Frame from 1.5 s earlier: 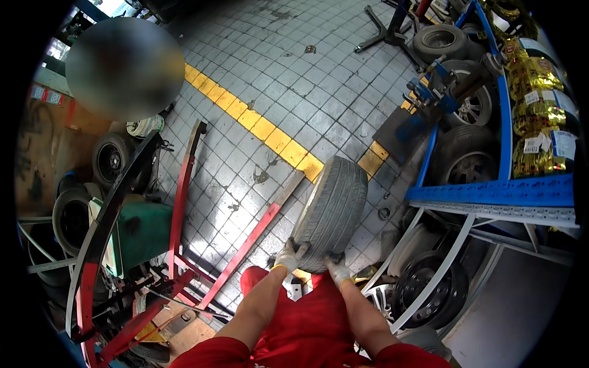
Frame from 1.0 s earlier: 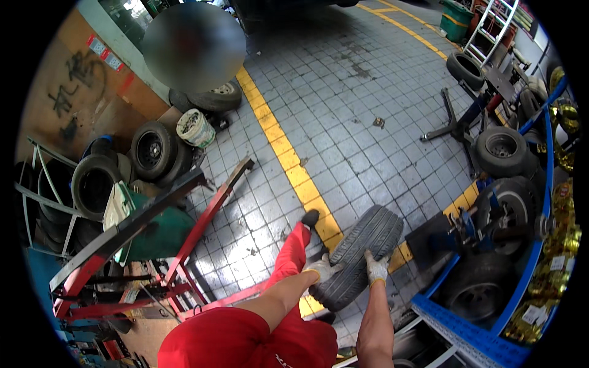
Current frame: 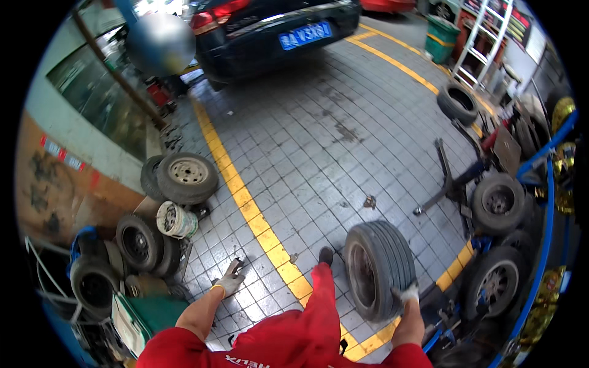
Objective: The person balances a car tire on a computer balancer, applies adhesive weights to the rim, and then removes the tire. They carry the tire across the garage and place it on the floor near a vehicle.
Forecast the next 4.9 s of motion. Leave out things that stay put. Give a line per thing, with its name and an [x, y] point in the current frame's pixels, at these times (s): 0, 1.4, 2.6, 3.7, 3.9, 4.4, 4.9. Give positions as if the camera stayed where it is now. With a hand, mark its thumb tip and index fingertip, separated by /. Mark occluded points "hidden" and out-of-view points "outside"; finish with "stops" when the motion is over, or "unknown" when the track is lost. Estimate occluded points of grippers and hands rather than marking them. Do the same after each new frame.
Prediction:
car tire on silver alloy rim: [379, 270] [361, 166] hidden hidden [368, 139] [374, 128] [380, 121]
left hand: [249, 275]/[244, 278] [247, 141]/[242, 148] [265, 106]/[257, 116] [268, 104]/[260, 113] [270, 103]/[264, 112] [279, 93]/[272, 100] [304, 63]/[299, 68]
right hand: [393, 291]/[419, 280] [363, 165]/[389, 170] unknown

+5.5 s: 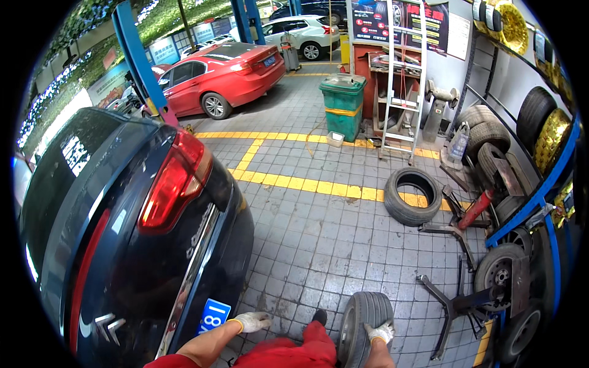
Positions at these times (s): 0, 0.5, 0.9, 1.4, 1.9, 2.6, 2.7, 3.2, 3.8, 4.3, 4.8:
car tire on silver alloy rim: [366, 332] [364, 280] [362, 252] [362, 212] [359, 179] [339, 158] [334, 152] [316, 141] [285, 124] [269, 124] [259, 123]
left hand: [270, 323]/[265, 317] [276, 277]/[272, 277] [284, 233]/[281, 236] [284, 210]/[278, 216] [279, 174]/[273, 181] [265, 173]/[259, 182] [263, 172]/[257, 180] [250, 158]/[245, 166] [249, 147]/[246, 157] [245, 160]/[245, 171] [226, 154]/[226, 164]
right hand: [365, 328]/[393, 322] [367, 303]/[395, 304] [380, 262]/[403, 260] [372, 227]/[396, 226] [369, 203]/[388, 204] [360, 172]/[370, 181] [353, 165]/[364, 173] [334, 143]/[341, 152] [289, 132]/[296, 131] [284, 131]/[290, 129] [272, 130]/[280, 128]

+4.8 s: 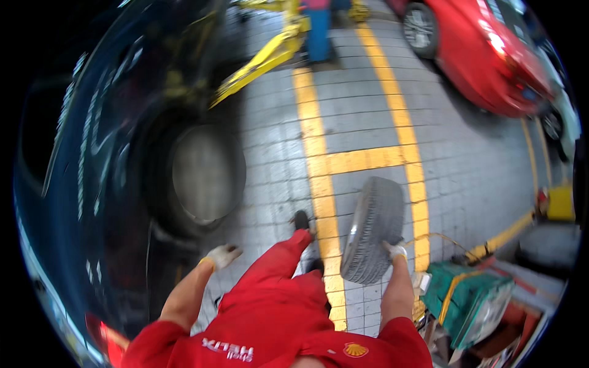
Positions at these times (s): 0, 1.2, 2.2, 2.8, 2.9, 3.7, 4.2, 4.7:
car tire on silver alloy rim: [373, 231] [372, 182] [364, 153] [274, 167] stops
left hand: [240, 253]/[235, 251] [255, 243]/[247, 242] [252, 291]/[252, 292] [272, 251]/[271, 243] [277, 246]/[279, 240] [276, 263]/[269, 261] [199, 202]/[190, 200] [246, 230]/[242, 232]
right hand: [379, 240]/[398, 237] [375, 179]/[389, 181] [318, 198]/[327, 189] [399, 236]/[400, 242] [396, 247]/[399, 251] [395, 239]/[396, 244] [388, 226]/[388, 231] [381, 228]/[382, 232]

